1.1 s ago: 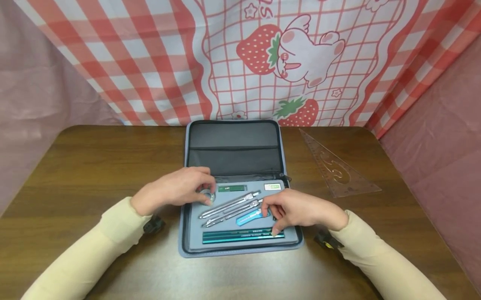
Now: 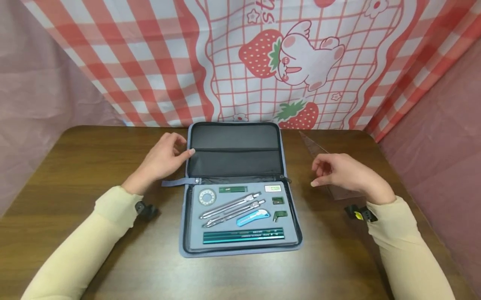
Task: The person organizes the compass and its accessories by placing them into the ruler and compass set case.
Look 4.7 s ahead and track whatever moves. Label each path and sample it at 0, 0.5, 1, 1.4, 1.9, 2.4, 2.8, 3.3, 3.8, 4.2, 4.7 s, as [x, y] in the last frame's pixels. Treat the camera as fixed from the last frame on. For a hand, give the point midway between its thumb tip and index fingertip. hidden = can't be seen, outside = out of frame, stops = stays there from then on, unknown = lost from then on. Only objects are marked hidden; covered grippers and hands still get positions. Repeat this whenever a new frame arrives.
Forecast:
clear plastic triangle ruler: [323, 158] [333, 168] [334, 171] [333, 169] [334, 176] [334, 182] [333, 182] [334, 183] [336, 184] [329, 173] [305, 137]
right hand: [317, 179] [337, 172] [338, 171] [336, 176] [331, 156] [342, 148] [345, 149] [347, 139] [357, 136] [358, 123] [296, 96]

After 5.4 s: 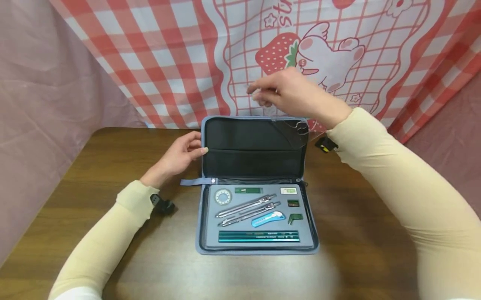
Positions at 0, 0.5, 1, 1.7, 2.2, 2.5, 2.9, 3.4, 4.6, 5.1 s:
clear plastic triangle ruler: [289, 127] [279, 135] [267, 131] [264, 138] [264, 141] [264, 154] [262, 158] [268, 153] [275, 163] hidden
blue zippered compass set case: [256, 185] [256, 185] [255, 184] [255, 184] [256, 185] [256, 185] [256, 185] [256, 185] [257, 194] [257, 207]
left hand: [213, 145] [213, 145] [213, 145] [212, 146] [212, 146] [212, 146] [213, 146] [213, 146] [208, 169] [209, 184]
right hand: [257, 96] [257, 115] [282, 117] [276, 125] [278, 129] [271, 146] [271, 147] [287, 129] [309, 174] [308, 180]

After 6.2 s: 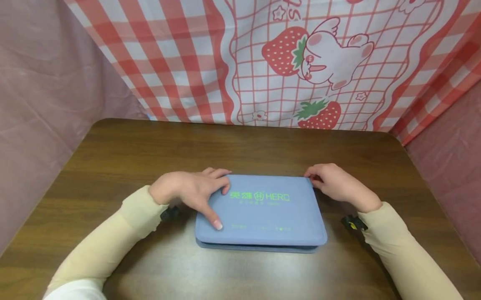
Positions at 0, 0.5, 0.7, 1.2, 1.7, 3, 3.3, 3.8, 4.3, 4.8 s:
left hand: [226, 208] [231, 209] [231, 207] [240, 197] [241, 198] unknown
right hand: [311, 181] [312, 181] [313, 180] [316, 179] [320, 183] [325, 215] [325, 222] [328, 229] [329, 237] [323, 249]

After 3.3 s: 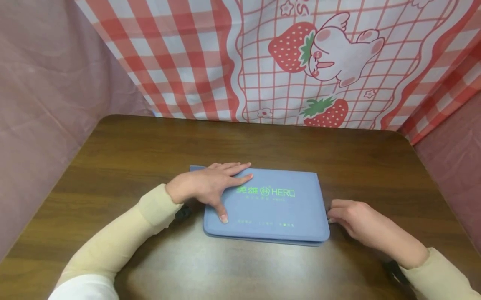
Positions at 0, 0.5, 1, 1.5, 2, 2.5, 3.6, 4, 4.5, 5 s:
right hand: [330, 221] [334, 229] [335, 237] [329, 249] [317, 248] [301, 246] [270, 246] [270, 248] [285, 237] [286, 234]

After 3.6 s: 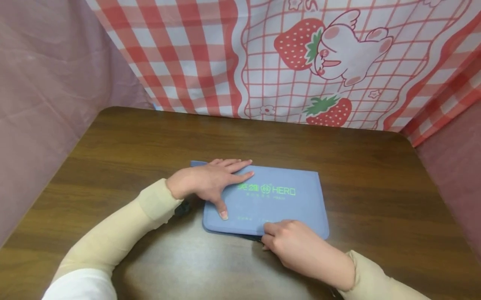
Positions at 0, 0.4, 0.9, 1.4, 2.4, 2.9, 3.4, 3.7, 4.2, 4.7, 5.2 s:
right hand: [270, 245] [270, 247] [286, 236] stops

